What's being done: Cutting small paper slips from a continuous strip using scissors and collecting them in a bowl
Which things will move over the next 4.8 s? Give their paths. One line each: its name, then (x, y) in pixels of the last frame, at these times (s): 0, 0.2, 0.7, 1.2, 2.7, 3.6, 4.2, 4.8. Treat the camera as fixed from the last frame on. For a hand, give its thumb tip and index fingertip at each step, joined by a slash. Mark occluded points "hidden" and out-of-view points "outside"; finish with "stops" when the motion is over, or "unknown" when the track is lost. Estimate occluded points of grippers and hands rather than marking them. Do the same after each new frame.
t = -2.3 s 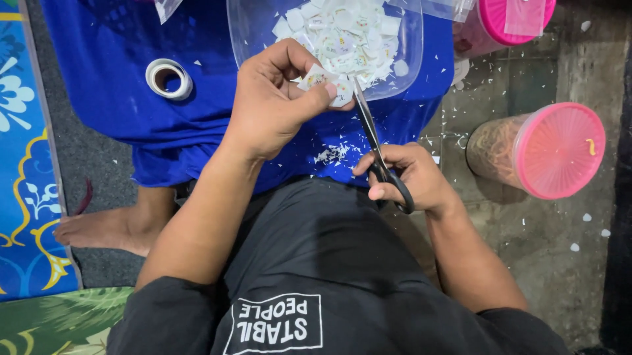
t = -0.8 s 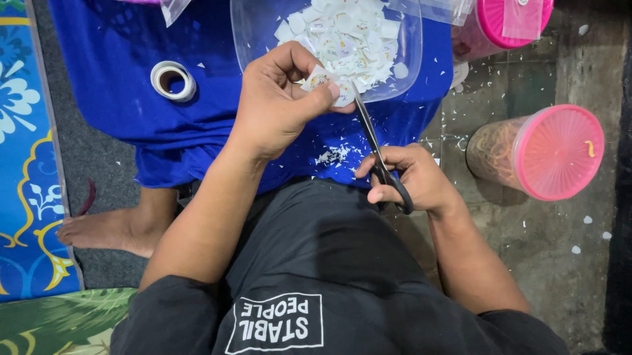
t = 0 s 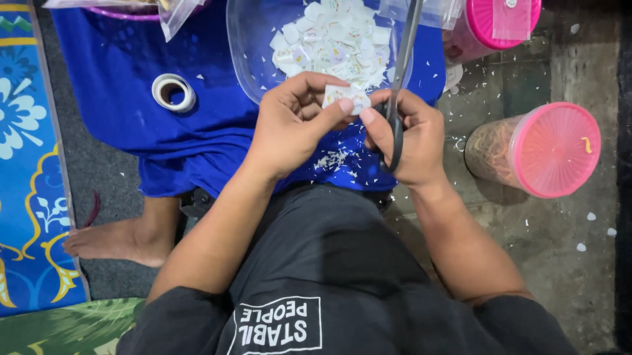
black-handled scissors: (397, 94) (398, 86) (401, 77) (379, 97) (351, 136) (358, 146) stops
small printed paper label strip: (346, 99) (347, 99) (350, 89) (339, 90) (325, 63) (324, 70) (319, 88) (318, 89)
left hand: (344, 108)/(343, 87) (344, 101)/(343, 88) (330, 89)/(330, 74) (335, 86)/(334, 67) (320, 65)/(316, 59) (318, 70)/(317, 57) (314, 86)/(306, 58) (317, 85)/(307, 49)
right hand: (367, 119)/(369, 105) (366, 106)/(370, 101) (369, 92)/(374, 92) (348, 117)/(352, 105) (330, 169)/(334, 152) (343, 189)/(343, 162) (352, 197)/(350, 170) (354, 190)/(351, 169)

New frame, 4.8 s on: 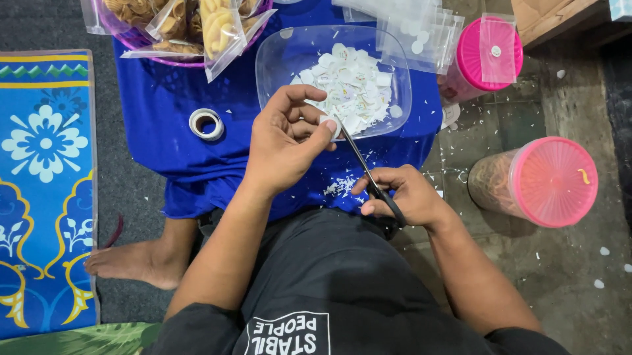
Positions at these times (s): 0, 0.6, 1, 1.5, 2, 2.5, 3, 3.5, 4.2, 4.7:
black-handled scissors: (366, 173) (376, 167) (375, 168) (375, 168) (372, 165) (364, 167) (362, 173) (363, 169) (352, 166) (350, 169)
small printed paper label strip: (331, 126) (335, 121) (327, 118) (328, 117) (317, 109) (333, 110) (331, 120) (331, 109) (326, 104) (320, 101)
left hand: (330, 123)/(322, 96) (339, 123)/(339, 112) (328, 118)/(338, 102) (331, 120)/(330, 99) (324, 113)/(321, 105) (324, 111)/(329, 99) (326, 115)/(330, 106) (320, 110)/(320, 103) (317, 107)/(320, 104) (308, 105)/(315, 105)
right hand: (363, 213)/(360, 195) (364, 203)/(361, 186) (362, 203)/(358, 189) (360, 200)/(358, 186) (357, 195)/(356, 181) (351, 206)/(349, 183) (352, 214)/(351, 193) (350, 206)/(349, 183) (336, 203)/(338, 182) (336, 207)/(337, 183)

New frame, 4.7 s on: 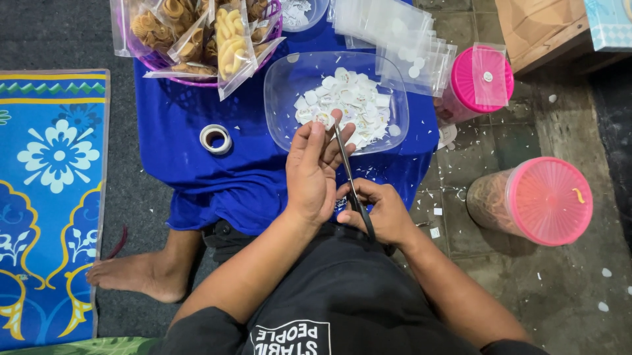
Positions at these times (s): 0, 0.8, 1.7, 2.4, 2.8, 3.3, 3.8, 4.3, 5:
black-handled scissors: (352, 183) (362, 180) (373, 206) (290, 209) (267, 211) (259, 204) (263, 208) (274, 227) (257, 223)
left hand: (313, 125)/(320, 125) (324, 116)/(314, 116) (386, 247)/(383, 195) (286, 236)/(278, 224) (267, 229)/(263, 217) (266, 222)/(259, 219) (268, 227)/(261, 225) (278, 235)/(268, 234) (266, 240)/(254, 240)
right hand: (338, 219)/(339, 197) (343, 210)/(345, 194) (367, 229)/(379, 200) (371, 238)/(371, 226) (323, 225)/(320, 218) (414, 192)/(414, 191) (437, 211)/(446, 202) (450, 229)/(455, 219) (407, 242)/(410, 238)

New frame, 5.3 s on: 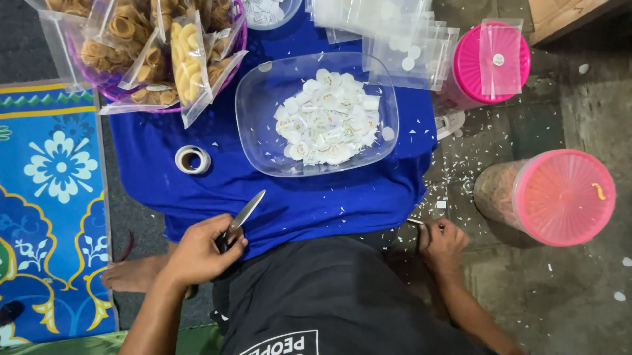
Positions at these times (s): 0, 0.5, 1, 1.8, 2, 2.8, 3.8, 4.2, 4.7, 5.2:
black-handled scissors: (234, 227) (237, 223) (231, 228) (172, 236) (173, 234) (178, 231) (172, 234) (171, 235) (177, 234) (172, 240)
metal tongs: (421, 225) (479, 193) (507, 53) (445, 214) (454, 189) (466, 163) (473, 19) (342, 6) (337, 48) (337, 48)
small clear plastic bag with a round label: (500, 57) (500, 57) (500, 57) (523, 83) (509, 147) stops
clear snack jar with magenta lid: (474, 75) (474, 75) (474, 75) (474, 75) (474, 75) (474, 75) (475, 53) (467, 41) (463, 49) (481, 59)
round magenta jar lid: (492, 62) (492, 62) (492, 62) (492, 62) (492, 62) (492, 62) (510, 41) (485, 22) (499, 34) (515, 39)
left hand: (244, 246)/(229, 248) (246, 242)/(230, 244) (242, 239)/(238, 241) (196, 234)/(194, 241) (196, 234)/(191, 244) (198, 230)/(195, 238) (193, 229)/(191, 243) (192, 231)/(189, 245) (197, 230)/(194, 241) (193, 234)/(190, 250)
right hand: (418, 223)/(427, 225) (473, 204)/(481, 203) (487, 78)/(493, 68) (437, 232)/(447, 219) (442, 230)/(447, 217) (439, 180)/(443, 183) (462, 66)/(469, 61) (365, 36)/(363, 28) (481, 25)/(481, 11) (502, 67)/(515, 57)

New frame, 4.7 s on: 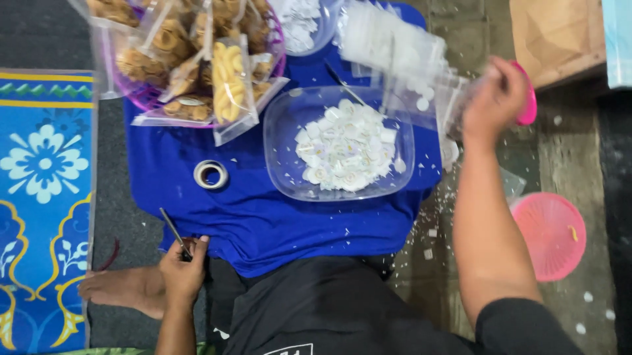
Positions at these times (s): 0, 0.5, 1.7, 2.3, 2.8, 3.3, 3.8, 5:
black-handled scissors: (183, 245) (178, 251) (157, 245) (91, 265) (108, 260) (120, 254) (137, 244) (98, 255)
clear snack jar with magenta lid: (489, 101) (490, 102) (525, 72) stops
round magenta jar lid: (524, 94) (523, 90) outside stops
blue cloth: (286, 202) (289, 202) (291, 196) (282, 205) (280, 205) (282, 204) (282, 194) (291, 186)
left hand: (202, 241)/(199, 252) (200, 245)/(195, 262) (175, 232)/(170, 248) (128, 248)/(132, 264) (137, 245)/(133, 258) (150, 241)/(144, 263) (161, 237)/(158, 251) (123, 242)/(124, 248)
right hand: (492, 75)/(493, 62) (500, 108)/(512, 101) (414, 218)/(427, 208) (413, 228)/(429, 216) (412, 228)/(429, 216) (413, 223)/(432, 213) (414, 220)/(436, 208) (437, 199)/(445, 197)

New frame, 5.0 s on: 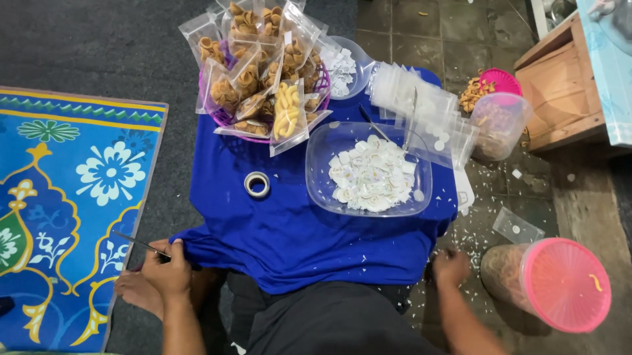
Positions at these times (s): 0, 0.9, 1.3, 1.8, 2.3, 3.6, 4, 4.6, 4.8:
black-handled scissors: (153, 249) (183, 221) (180, 213) (181, 209) (180, 209) (264, 241) (312, 243) (339, 260) (344, 255)
blue cloth: (316, 216) (313, 226) (313, 224) (308, 224) (310, 221) (284, 223) stops
left hand: (174, 243)/(173, 249) (196, 223)/(184, 218) (194, 216)/(187, 208) (193, 212)/(179, 207) (193, 210)/(176, 210) (286, 241)/(300, 234) (320, 247)/(342, 237) (352, 269)/(355, 246) (325, 248)/(339, 229)
right hand: (443, 252)/(450, 251) (425, 271)/(457, 275) (425, 271)/(457, 273) (423, 275)/(457, 277) (421, 271)/(454, 274) (413, 235)/(411, 238) (320, 273)/(319, 259) (326, 278)/(339, 278) (326, 274)/(336, 274)

